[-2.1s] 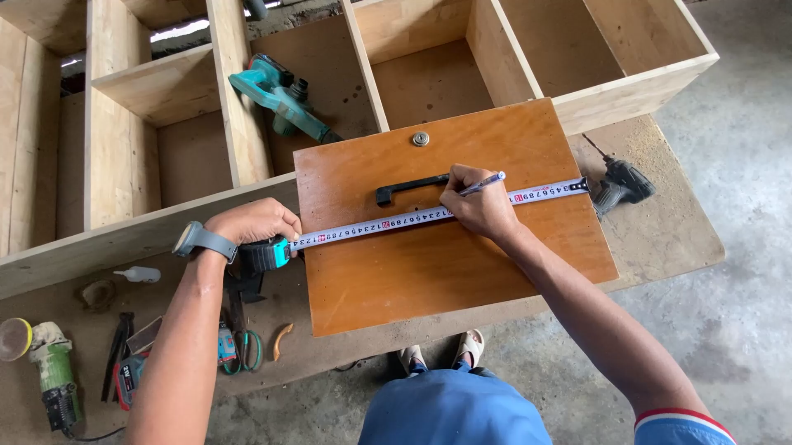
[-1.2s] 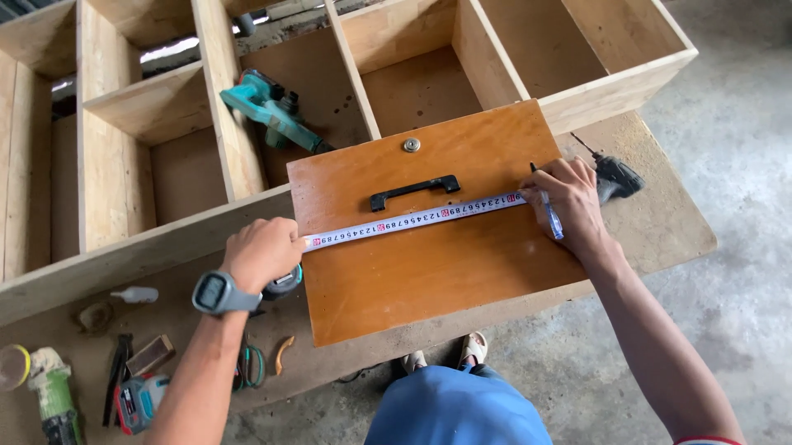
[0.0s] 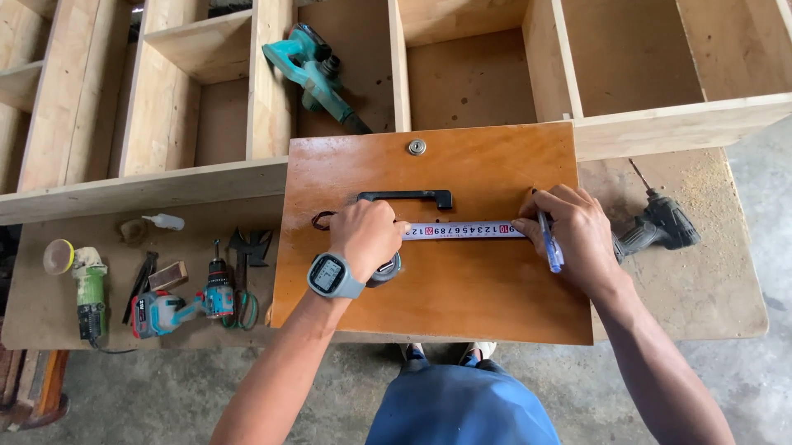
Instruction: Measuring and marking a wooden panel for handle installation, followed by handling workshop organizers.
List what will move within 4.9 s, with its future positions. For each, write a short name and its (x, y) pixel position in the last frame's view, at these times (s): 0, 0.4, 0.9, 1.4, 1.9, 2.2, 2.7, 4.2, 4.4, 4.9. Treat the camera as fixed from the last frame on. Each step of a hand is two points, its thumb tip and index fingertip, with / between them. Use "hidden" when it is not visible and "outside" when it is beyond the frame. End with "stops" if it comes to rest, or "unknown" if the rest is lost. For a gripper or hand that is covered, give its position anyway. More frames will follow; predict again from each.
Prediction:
teal and black tape measure: (385, 268) (384, 267) (375, 263) stops
blue ballpoint pen: (547, 235) (571, 239) (548, 238) (547, 235) (549, 233) (559, 232) (524, 221) (555, 243) (560, 242) (569, 244)
left hand: (404, 227)/(384, 236) (405, 226)/(388, 235) (400, 222)/(381, 227) (398, 223)/(379, 222) (397, 224)/(381, 220) (399, 224)/(382, 218) (393, 223)/(381, 219) (397, 228)/(376, 222) (405, 226)/(371, 229) (408, 228)/(372, 229)
right hand: (520, 225)/(526, 218) (540, 219)/(542, 218) (524, 216)/(528, 215) (519, 213)/(525, 212) (517, 210)/(524, 209) (525, 200)/(495, 182) (478, 191)/(472, 187) (525, 227)/(526, 220) (534, 222)/(533, 219) (541, 221)/(540, 219)

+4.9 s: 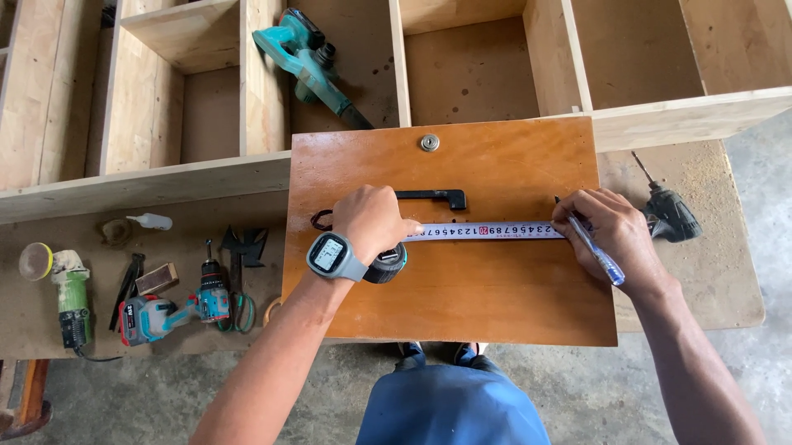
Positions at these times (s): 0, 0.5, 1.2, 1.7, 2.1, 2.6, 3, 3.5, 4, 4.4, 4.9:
blue ballpoint pen: (592, 245) (594, 243) (576, 226) (537, 193) (540, 196) (553, 194) (555, 189) (547, 194) (543, 197) stops
left hand: (422, 228)/(384, 229) (422, 228)/(382, 229) (419, 232)/(390, 214) (421, 231)/(389, 214) (421, 231)/(391, 215) (424, 233)/(389, 220) (419, 228)/(389, 222) (423, 234)/(390, 219) stops
right hand: (562, 221)/(561, 219) (560, 221)/(564, 218) (523, 212)/(512, 201) (500, 209)/(496, 218) (502, 210)/(499, 219) (507, 211)/(502, 218) (509, 203)/(502, 208) (506, 210)/(501, 215) (504, 211)/(498, 219) stops

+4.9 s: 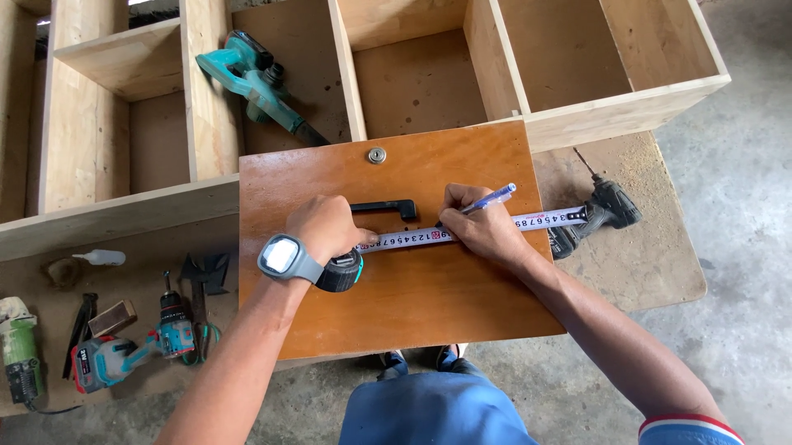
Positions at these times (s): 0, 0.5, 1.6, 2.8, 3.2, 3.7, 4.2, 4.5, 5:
teal and black tape measure: (342, 271) (342, 268) (456, 411) (478, 393) (480, 390) (469, 381) (457, 385) (453, 384) (477, 384)
blue ballpoint pen: (480, 203) (479, 203) (557, 160) (464, 121) (458, 126) (440, 132) (428, 133) (428, 132) (457, 126)
left hand: (376, 243)/(342, 230) (377, 243)/(341, 230) (472, 342)/(437, 376) (460, 332)/(480, 341) (458, 335)/(476, 346) (443, 333)/(458, 345) (435, 331)/(442, 350) (436, 328)/(445, 346) (457, 328)/(465, 348)
right hand: (446, 217)/(443, 225) (447, 217)/(445, 226) (518, 152)/(519, 148) (431, 138)/(446, 129) (426, 138)/(442, 128) (409, 138)/(423, 130) (402, 144)/(406, 136) (402, 146)/(407, 137) (429, 138)/(435, 131)

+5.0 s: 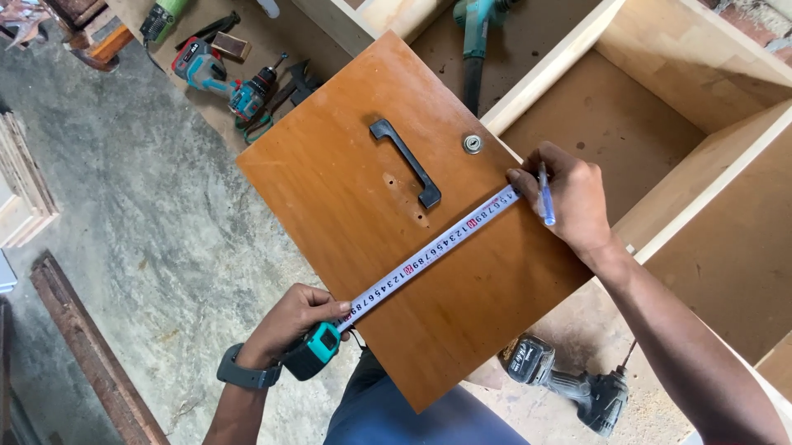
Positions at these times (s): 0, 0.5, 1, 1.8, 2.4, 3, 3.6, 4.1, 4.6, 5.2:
teal and black tape measure: (313, 350) (315, 353) (318, 356) (318, 366) (311, 363) (307, 361) (308, 359) (310, 355) (269, 230) (265, 112)
blue ballpoint pen: (546, 194) (553, 194) (493, 198) (486, 193) (482, 199) (485, 202) (484, 203) (495, 193) (531, 299) (419, 229)
left hand: (355, 309)/(343, 325) (357, 313)/(344, 329) (351, 308)/(351, 331) (353, 313)/(348, 333) (350, 311)/(356, 328) (350, 313)/(351, 329) (350, 313)/(356, 329) (352, 316)/(355, 335) (299, 194)/(307, 202) (278, 85)/(278, 97)
right hand: (515, 175)/(525, 176) (514, 165)/(526, 159) (453, 227)/(457, 234) (447, 220)/(464, 220) (448, 222)/(474, 216) (454, 223)/(479, 213) (452, 222)/(472, 223) (456, 222)/(466, 221) (494, 262)/(499, 246) (399, 208)/(420, 199)

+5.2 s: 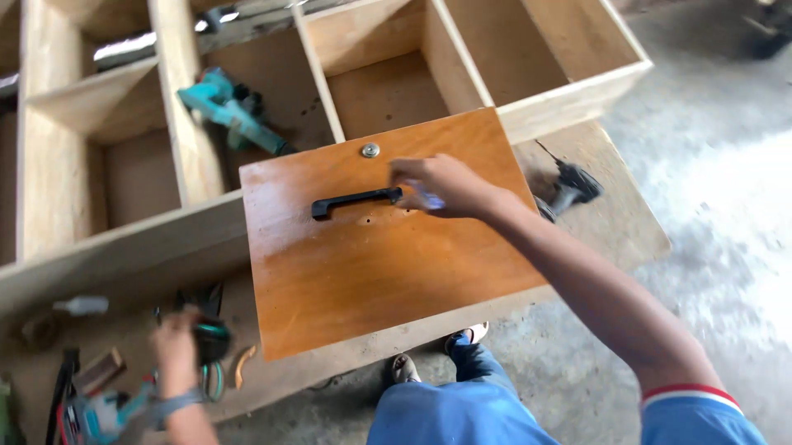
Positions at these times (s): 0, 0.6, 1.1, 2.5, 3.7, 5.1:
teal and black tape measure: (209, 339) (250, 326) (249, 343) stops
blue ballpoint pen: (421, 197) (418, 178) (426, 175) (444, 170) (441, 178) (442, 178)
black cabinet handle: (356, 199) (377, 197) stops
left hand: (195, 309)/(204, 318) (255, 315)/(254, 320) (273, 228)/(282, 216) (344, 207)/(344, 208) stops
right hand: (397, 205)/(397, 186) (414, 189)/(400, 182) (402, 195)/(400, 177) (414, 191)/(411, 179) stops

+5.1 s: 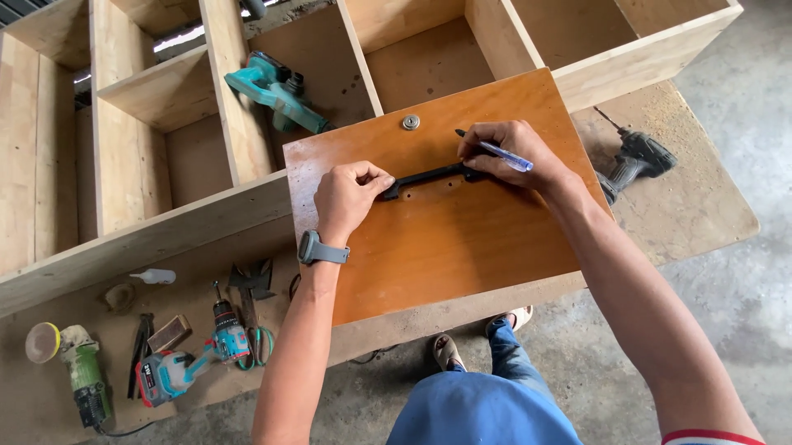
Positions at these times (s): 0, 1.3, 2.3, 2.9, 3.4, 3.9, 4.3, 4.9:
blue ballpoint pen: (497, 151) (507, 132) (503, 157) (454, 203) (444, 185) (444, 180) (441, 181) (437, 183)
right hand: (466, 165)/(462, 156) (470, 143)/(466, 135) (462, 154)/(453, 150) (418, 212)/(409, 206) (411, 194)/(409, 190) stops

